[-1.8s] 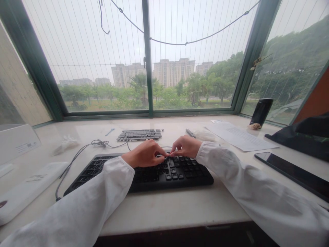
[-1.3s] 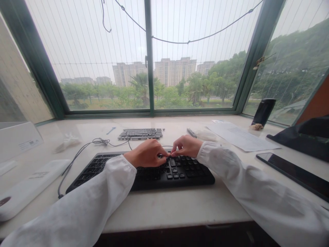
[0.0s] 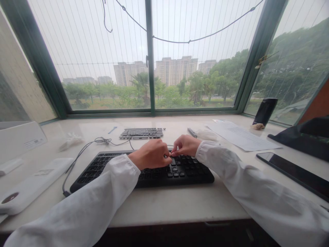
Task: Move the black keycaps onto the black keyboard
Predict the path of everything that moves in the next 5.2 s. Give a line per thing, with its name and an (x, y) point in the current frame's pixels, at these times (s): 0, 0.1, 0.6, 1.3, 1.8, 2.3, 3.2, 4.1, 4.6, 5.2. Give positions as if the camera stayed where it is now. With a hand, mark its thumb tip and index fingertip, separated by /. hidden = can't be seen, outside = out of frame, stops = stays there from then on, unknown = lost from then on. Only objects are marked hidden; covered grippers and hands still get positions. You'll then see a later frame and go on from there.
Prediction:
left hand: (169, 158)/(167, 159) (170, 158)/(166, 159) (169, 157)/(166, 159) (172, 153)/(169, 154) (173, 155)/(166, 150) (173, 155)/(163, 149) (173, 156)/(161, 149) (157, 141)/(155, 138) (149, 138)/(150, 137) (144, 138)/(149, 137)
right hand: (171, 157)/(173, 153) (171, 157)/(173, 153) (171, 157)/(173, 153) (172, 157)/(173, 153) (171, 155)/(172, 152) (171, 155)/(173, 155) (171, 154)/(174, 155) (175, 143)/(177, 142) (175, 138)/(176, 138) (166, 129)/(165, 127)

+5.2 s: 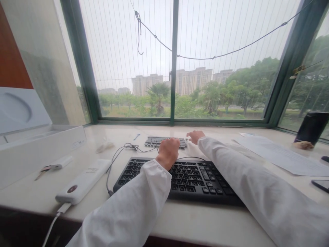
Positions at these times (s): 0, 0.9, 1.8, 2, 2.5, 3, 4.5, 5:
small black keycap: (188, 139) (199, 155) (199, 163) (199, 163) (199, 163) (199, 164) stops
left hand: (173, 147)/(177, 147) (181, 149)/(184, 151) (193, 161)/(202, 164) (192, 161)/(201, 165) (191, 162)/(193, 168) (190, 163)/(195, 168) (177, 148)/(180, 151) (177, 148)/(179, 152)
right hand: (189, 140)/(187, 137) (200, 156)/(200, 155) (201, 164)/(201, 161) (202, 163)/(201, 162) (201, 163)/(200, 162) (202, 164)/(201, 163) (204, 160)/(203, 159) (204, 168)/(202, 167)

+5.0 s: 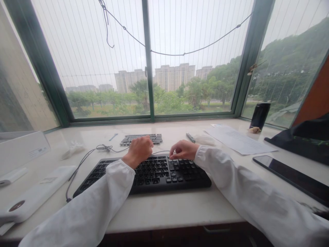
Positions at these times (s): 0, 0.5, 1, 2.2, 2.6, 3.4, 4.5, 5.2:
wide black keycap: hidden hidden hidden hidden hidden (159, 142) (158, 142) (160, 148)
left hand: (149, 145)/(152, 148) (146, 143)/(150, 146) (144, 144)/(148, 143) (146, 143)/(144, 146) (146, 144)/(144, 147) (145, 143)/(142, 147) (145, 145)/(143, 146) (155, 147)/(151, 150)
right hand: (171, 161)/(171, 160) (172, 159)/(172, 157) (173, 150)/(174, 150) (170, 183)/(160, 152) (172, 189)/(158, 153) (171, 174)/(161, 155) (158, 143)/(159, 141) (162, 149)/(164, 148)

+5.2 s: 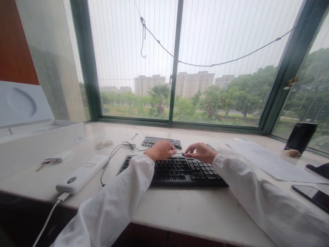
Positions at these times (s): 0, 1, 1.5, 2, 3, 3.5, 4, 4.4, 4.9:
wide black keycap: (184, 154) (183, 176) stops
left hand: (178, 152)/(173, 155) (182, 176)/(178, 174) (182, 177)/(178, 174) (182, 178)/(178, 174) (182, 177)/(174, 162) (181, 177)/(174, 162) (181, 178)/(174, 162) (182, 178)/(173, 163) (167, 147)/(163, 149)
right hand: (184, 155)/(185, 155) (183, 176)/(182, 173) (183, 177)/(182, 174) (184, 179)/(183, 174) (184, 178)/(184, 175) (185, 178)/(185, 176) (185, 179)/(184, 175) (185, 178)/(184, 174) (193, 153)/(193, 154)

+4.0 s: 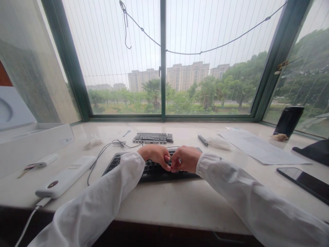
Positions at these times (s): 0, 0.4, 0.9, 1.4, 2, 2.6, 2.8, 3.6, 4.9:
long black keycap: (170, 141) (170, 141) (170, 141) (170, 141) (177, 143) (175, 158) (175, 159) (174, 165) (174, 164)
left hand: (169, 172)/(162, 156) (169, 172)/(161, 157) (157, 142)/(152, 145) (153, 143)/(155, 144) (163, 142)/(159, 140) (173, 162)/(173, 157) (173, 162)/(172, 158) (172, 166)/(170, 163) (173, 167)/(168, 164)
right hand: (173, 171)/(172, 168) (173, 170)/(172, 167) (182, 145)/(183, 146) (173, 141)/(176, 140) (177, 143)/(182, 145) (179, 159)/(179, 159) (178, 161)/(175, 157) (179, 164)/(175, 162) (179, 166)/(175, 163)

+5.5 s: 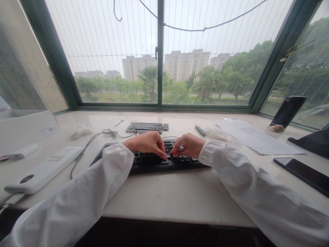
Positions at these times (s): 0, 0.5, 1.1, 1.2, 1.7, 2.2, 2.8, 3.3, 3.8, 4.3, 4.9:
left hand: (168, 159)/(164, 155) (170, 157)/(160, 149) (169, 158)/(160, 148) (169, 158)/(160, 148) (158, 136)/(151, 136) (153, 135)/(149, 136) (150, 135)/(151, 136) (149, 134)/(151, 134) (150, 133)/(151, 133) stops
right hand: (173, 156)/(171, 153) (173, 156)/(171, 153) (174, 158)/(171, 153) (173, 158)/(170, 153) (187, 134)/(187, 135) (188, 138)/(190, 140) (190, 135)/(194, 138) (173, 129)/(175, 129) (168, 130)/(170, 129) (167, 130)/(167, 128) (170, 130)/(167, 130)

